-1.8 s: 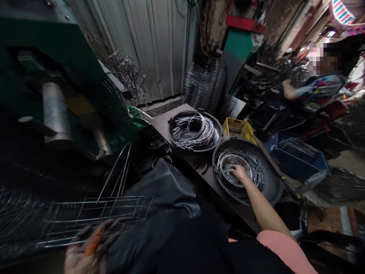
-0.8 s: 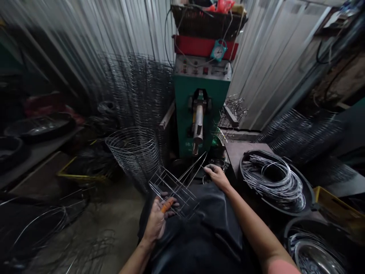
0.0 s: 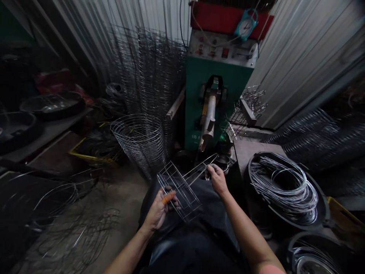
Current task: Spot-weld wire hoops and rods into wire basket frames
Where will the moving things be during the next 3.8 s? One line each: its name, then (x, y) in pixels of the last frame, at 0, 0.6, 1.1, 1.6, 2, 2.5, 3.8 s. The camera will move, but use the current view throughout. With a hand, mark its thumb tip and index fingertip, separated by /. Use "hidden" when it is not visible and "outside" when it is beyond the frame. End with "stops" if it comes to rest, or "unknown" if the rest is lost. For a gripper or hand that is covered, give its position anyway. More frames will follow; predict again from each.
round wire basket frame with handle: (181, 189) (183, 196) (185, 195) (187, 184) (185, 177) (184, 181) (193, 185)
small bent wire piece: (208, 167) (206, 171) (207, 162) (207, 156) (208, 153) (207, 153) hidden
left hand: (174, 193)/(170, 190) (199, 183)/(195, 168) (202, 170)/(199, 163) (203, 163)/(199, 160) (205, 160)/(200, 156) (203, 158)/(199, 156) (180, 213)/(190, 197)
right hand: (208, 165)/(208, 173) (206, 170)/(206, 177) (207, 162)/(207, 169) (207, 155)/(206, 161) (208, 152)/(207, 157) (207, 151)/(206, 156) (215, 187)/(212, 189)

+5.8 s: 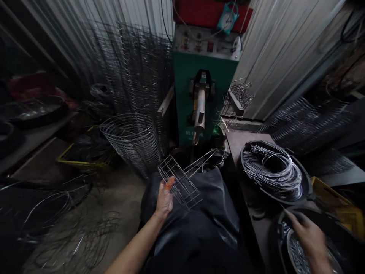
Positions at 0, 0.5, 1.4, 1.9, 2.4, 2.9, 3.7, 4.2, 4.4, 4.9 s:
round wire basket frame with handle: (181, 180) (178, 176) (178, 169) (179, 167) (178, 165) (176, 165) (121, 212) hidden hidden hidden
small bent wire piece: hidden (202, 159) (199, 148) (200, 146) hidden hidden hidden hidden hidden hidden
left hand: (172, 179)/(170, 180) (169, 176)/(167, 177) (170, 166)/(167, 169) (172, 163)/(169, 167) (173, 163)/(169, 166) (170, 161)/(170, 163) (102, 217)/(105, 210) unknown

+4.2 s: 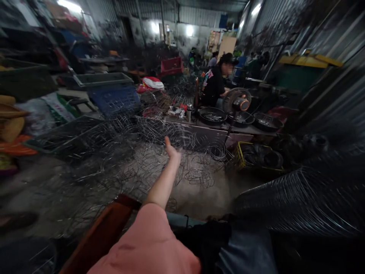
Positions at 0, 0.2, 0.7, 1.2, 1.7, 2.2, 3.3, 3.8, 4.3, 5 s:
round wire basket frame with handle: (181, 137) (156, 133) hidden hidden hidden hidden hidden hidden hidden hidden
round wire basket frame: (325, 202) (325, 202) (325, 202) (328, 203) (349, 208) outside outside outside outside outside
left hand: (166, 138)/(170, 138) (164, 131)/(169, 133) (273, 186)/(271, 185) (347, 233)/(342, 226) (342, 176)/(328, 172) outside outside outside outside outside

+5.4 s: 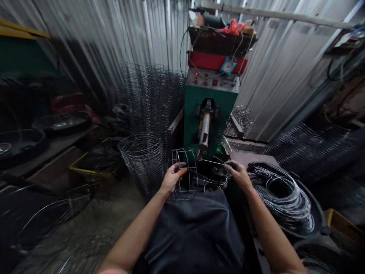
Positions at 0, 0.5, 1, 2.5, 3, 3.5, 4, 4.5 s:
round wire basket frame: (184, 174) (189, 173) (190, 173) (188, 175) (189, 170) (191, 172) (190, 169) (189, 166)
curved wire hoop: (218, 163) (212, 165) (213, 163) (213, 163) (215, 164) (212, 165) (210, 162) (208, 158)
left hand: (187, 168)/(185, 164) (190, 166)/(188, 167) (191, 164)/(188, 165) (192, 163)/(188, 163) (191, 162)/(188, 163) (192, 161)/(189, 163) (192, 159)/(188, 161) (192, 156)/(188, 157)
right hand: (225, 165)/(224, 166) (218, 166)/(217, 166) (219, 165)/(218, 165) (218, 163)/(217, 164) (226, 180)/(225, 180) (209, 166)/(208, 167) (208, 164)/(207, 165) (208, 160)/(207, 162)

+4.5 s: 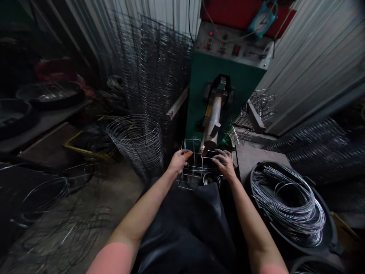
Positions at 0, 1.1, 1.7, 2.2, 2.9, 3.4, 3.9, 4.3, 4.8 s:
round wire basket frame: (190, 164) (170, 194) (185, 206) (184, 193) (179, 183) (182, 182) (189, 178) (191, 175) (193, 175)
curved wire hoop: (214, 156) (222, 165) (222, 172) (221, 178) (216, 178) (208, 175) (213, 166) (214, 163) (215, 160)
left hand: (195, 153)/(190, 153) (156, 179)/(157, 177) (162, 184)/(175, 186) (186, 202)/(175, 182) (177, 190)/(172, 171) (181, 177)/(176, 164) (189, 171)/(183, 161) (192, 166)/(185, 158) (194, 164)/(187, 156)
right hand: (213, 158)/(212, 159) (230, 197)/(231, 181) (208, 236)/(201, 230) (201, 213)/(197, 216) (232, 173)/(233, 171) (216, 180)/(216, 167) (220, 164)/(220, 165) (220, 160)/(220, 161) (221, 157)/(222, 159)

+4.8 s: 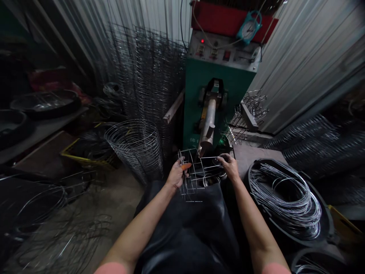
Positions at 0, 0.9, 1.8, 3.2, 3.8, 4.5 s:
round wire basket frame: (192, 175) (190, 169) (190, 166) (174, 193) (188, 264) (187, 247)
curved wire hoop: (213, 160) (211, 158) (212, 155) (205, 168) (210, 150) (198, 163)
left hand: (192, 164)/(185, 157) (190, 159)/(183, 151) (189, 155)/(184, 149) (148, 175)/(151, 167) (181, 162)/(186, 147) (184, 167)/(188, 161)
right hand: (218, 157)/(219, 158) (212, 160)/(213, 162) (211, 155)/(213, 157) (211, 175)/(208, 169) (238, 166)/(230, 154) (210, 170)/(206, 163)

